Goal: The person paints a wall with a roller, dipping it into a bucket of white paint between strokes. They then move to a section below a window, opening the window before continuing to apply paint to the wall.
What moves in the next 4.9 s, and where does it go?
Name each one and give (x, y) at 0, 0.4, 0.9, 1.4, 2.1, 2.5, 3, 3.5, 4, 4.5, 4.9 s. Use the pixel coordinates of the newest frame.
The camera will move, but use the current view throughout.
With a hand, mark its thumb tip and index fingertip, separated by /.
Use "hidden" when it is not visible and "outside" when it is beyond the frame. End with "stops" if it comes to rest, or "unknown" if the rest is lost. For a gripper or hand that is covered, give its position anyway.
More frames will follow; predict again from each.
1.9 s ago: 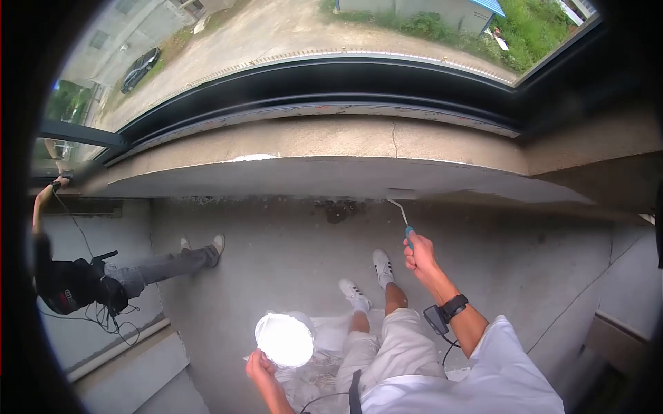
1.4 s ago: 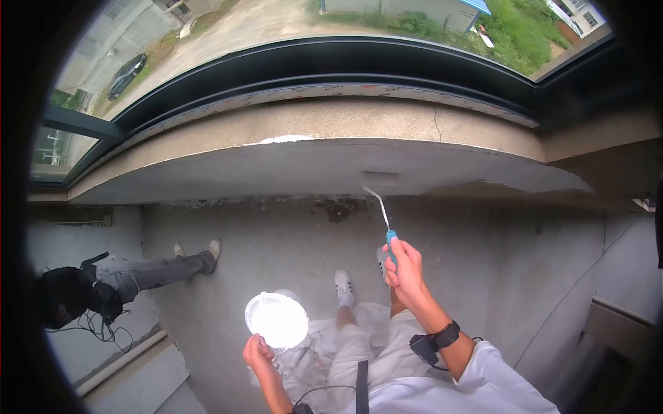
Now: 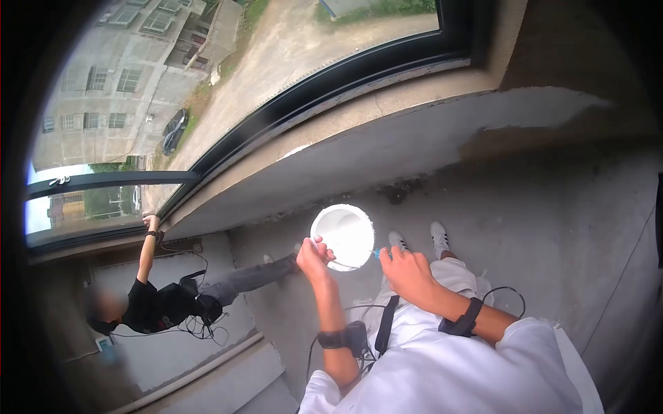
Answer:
white paint bucket: (343, 237) (345, 221) (351, 204) (347, 214) (354, 209) (353, 212) (356, 214) (357, 214) (356, 218) (360, 215) (364, 212)
small paint roller with blue handle: (368, 250) (394, 217) (420, 186) (413, 178) (411, 176) (416, 174) (408, 172) (411, 169) (405, 172) (419, 176) (420, 176)
left hand: (307, 240)/(319, 242) (297, 220)/(319, 224) (297, 208)/(318, 211) (296, 218)/(315, 219) (299, 215)/(320, 219) (300, 217)/(321, 220) (301, 217)/(322, 221) (299, 219)/(322, 222) (302, 222)/(321, 225) (309, 217)/(328, 221) (312, 215)/(332, 220)
right hand: (398, 271)/(391, 255) (436, 257)/(434, 259) (427, 204)/(423, 209) (419, 196)/(414, 201) (418, 195)/(413, 200) (420, 198)/(415, 204) (415, 198)/(414, 206) (414, 197)/(411, 203) (408, 190)/(406, 197) (415, 194)/(415, 201) (416, 193)/(414, 200)

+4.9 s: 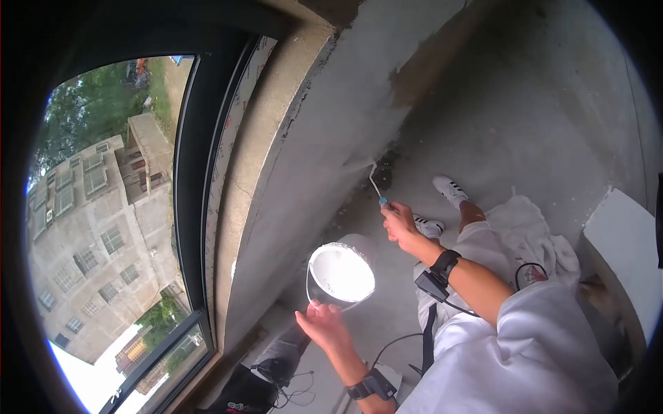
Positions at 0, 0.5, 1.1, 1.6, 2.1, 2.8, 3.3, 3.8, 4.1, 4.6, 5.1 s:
white paint bucket: (342, 271) (342, 271) (340, 273) (339, 274) (362, 357) (386, 387) (369, 372) (349, 352) (334, 338) (335, 324) (339, 326)
small paint roller with blue handle: (374, 182) (364, 176) (339, 186) (346, 175) (320, 248) (365, 192) (351, 202) (332, 216) (318, 227) (336, 222) (332, 225)
left hand: (297, 313)/(316, 306) (297, 311)/(315, 304) (299, 311)/(317, 305) (308, 316)/(321, 308) (348, 370)/(358, 366) (374, 392)/(380, 388) unknown
right hand: (383, 204)/(387, 212) (381, 198)/(387, 205) (377, 228)/(383, 230) (367, 191)/(373, 199) (387, 268)/(395, 271) (389, 187)/(401, 200) unknown

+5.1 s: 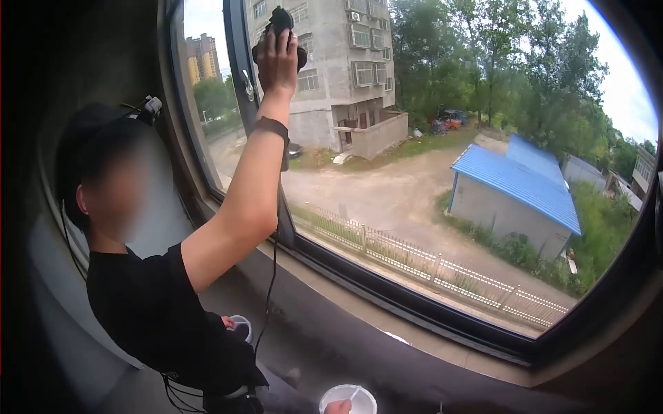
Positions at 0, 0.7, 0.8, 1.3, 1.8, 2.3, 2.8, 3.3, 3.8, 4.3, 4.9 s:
white paint bucket: (354, 413) outside outside outside outside outside outside outside outside outside outside
small paint roller with blue handle: (469, 411) (475, 412) (478, 411) (444, 407) outside outside outside outside outside outside hidden

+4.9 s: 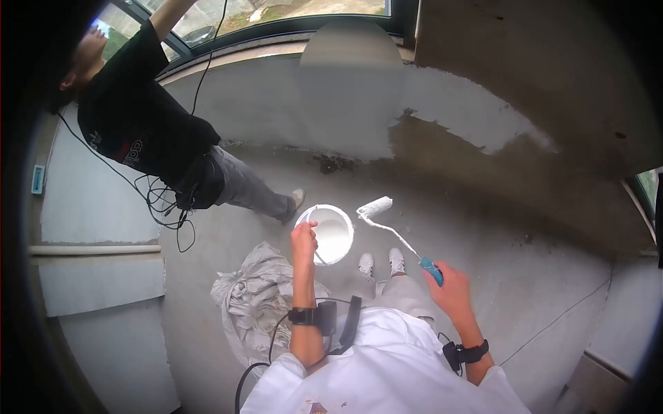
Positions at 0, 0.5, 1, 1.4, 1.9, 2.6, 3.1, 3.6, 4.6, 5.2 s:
white paint bucket: (325, 234) (312, 213) (318, 220) (315, 212) (338, 164) (383, 113) (368, 116) (361, 144) (349, 154) (318, 182)
small paint roller with blue handle: (392, 231) (330, 238) (329, 238) (323, 239) (354, 198) (405, 141) (418, 104) (414, 130) (441, 108) (427, 104)
left hand: (305, 223)/(315, 223) (306, 208)/(312, 212) (317, 210)/(320, 217) (308, 190)/(313, 194) (326, 141)/(333, 147) (361, 98)/(372, 104) (347, 104)/(358, 111) (340, 137)/(349, 144) (326, 151)/(335, 157) (301, 175)/(311, 180)
right hand: (428, 272)/(434, 267) (353, 271)/(356, 264) (338, 262)/(341, 258) (338, 268)/(344, 261) (375, 234)/(384, 235) (422, 176)/(430, 178) (424, 135)/(429, 143) (411, 148)/(412, 155) (446, 131)/(443, 140) (433, 126)/(434, 135)

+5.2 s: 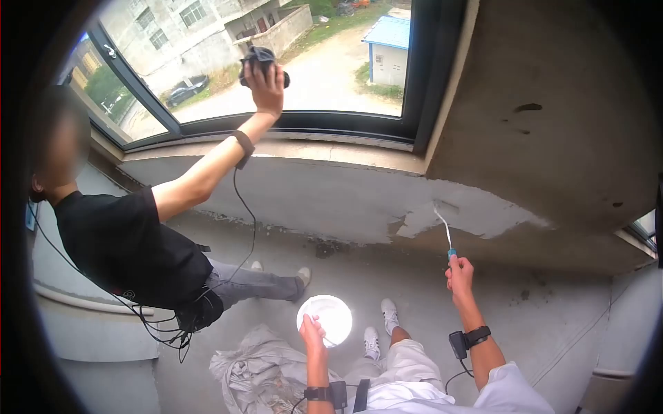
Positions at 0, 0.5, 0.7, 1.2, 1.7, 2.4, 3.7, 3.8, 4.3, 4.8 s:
white paint bucket: (324, 321) (321, 299) (320, 294) (318, 316) (311, 323) (325, 310) (337, 336) (337, 332) (328, 313) (302, 294)
small paint roller with blue handle: (446, 227) (402, 229) (405, 228) (449, 226) (427, 228) (399, 225) (448, 242) (441, 235) (365, 218) (393, 220)
left hand: (305, 314)/(316, 318) (293, 305)/(304, 309) (290, 300)/(302, 304) (298, 307)/(311, 313) (293, 317)/(305, 323) (296, 315)/(309, 319) (309, 337)/(322, 340) (308, 335)/(321, 338) (297, 319)/(311, 322) (283, 284)/(295, 293)
right hand: (453, 255)/(452, 264) (409, 238)/(410, 246) (414, 234)/(414, 243) (467, 242)/(465, 254) (443, 245)/(440, 255) (409, 233)/(410, 240) (456, 271)/(458, 276) (449, 264)/(450, 270) (373, 236)/(379, 242) (402, 250)/(404, 255)

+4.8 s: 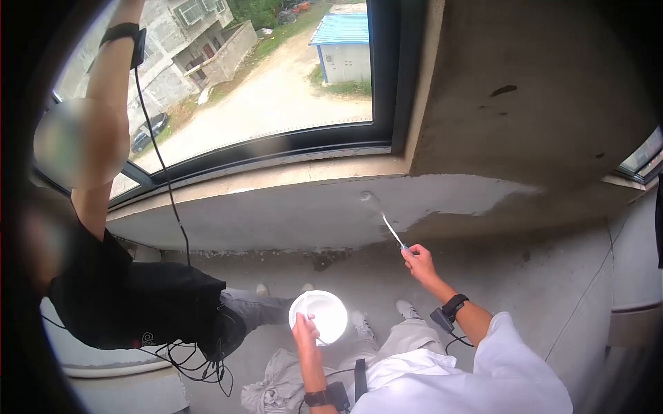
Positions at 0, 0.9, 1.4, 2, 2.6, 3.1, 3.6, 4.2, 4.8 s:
white paint bucket: (318, 318) (350, 327) (285, 345) (357, 311) (354, 303) (296, 336) (345, 305) (352, 316) (301, 373)
small paint roller with blue handle: (387, 224) (409, 216) (325, 224) (479, 212) (444, 217) (332, 234) (455, 214) (422, 221) (383, 227)
left hand: (297, 314)/(311, 319) (307, 334)/(326, 335) (255, 352)/(272, 353) (317, 315)/(332, 318) (322, 310)/(339, 314) (269, 336)/(285, 340) (314, 309)/(332, 315) (327, 327)/(344, 330) (291, 372)/(303, 376)
right hand: (403, 250)/(406, 255) (426, 243)/(425, 255) (345, 244)/(349, 255) (495, 234)/(490, 245) (461, 242)/(462, 255) (344, 249)/(351, 256) (473, 237)/(474, 251) (442, 236)/(447, 247) (397, 235)/(402, 243)

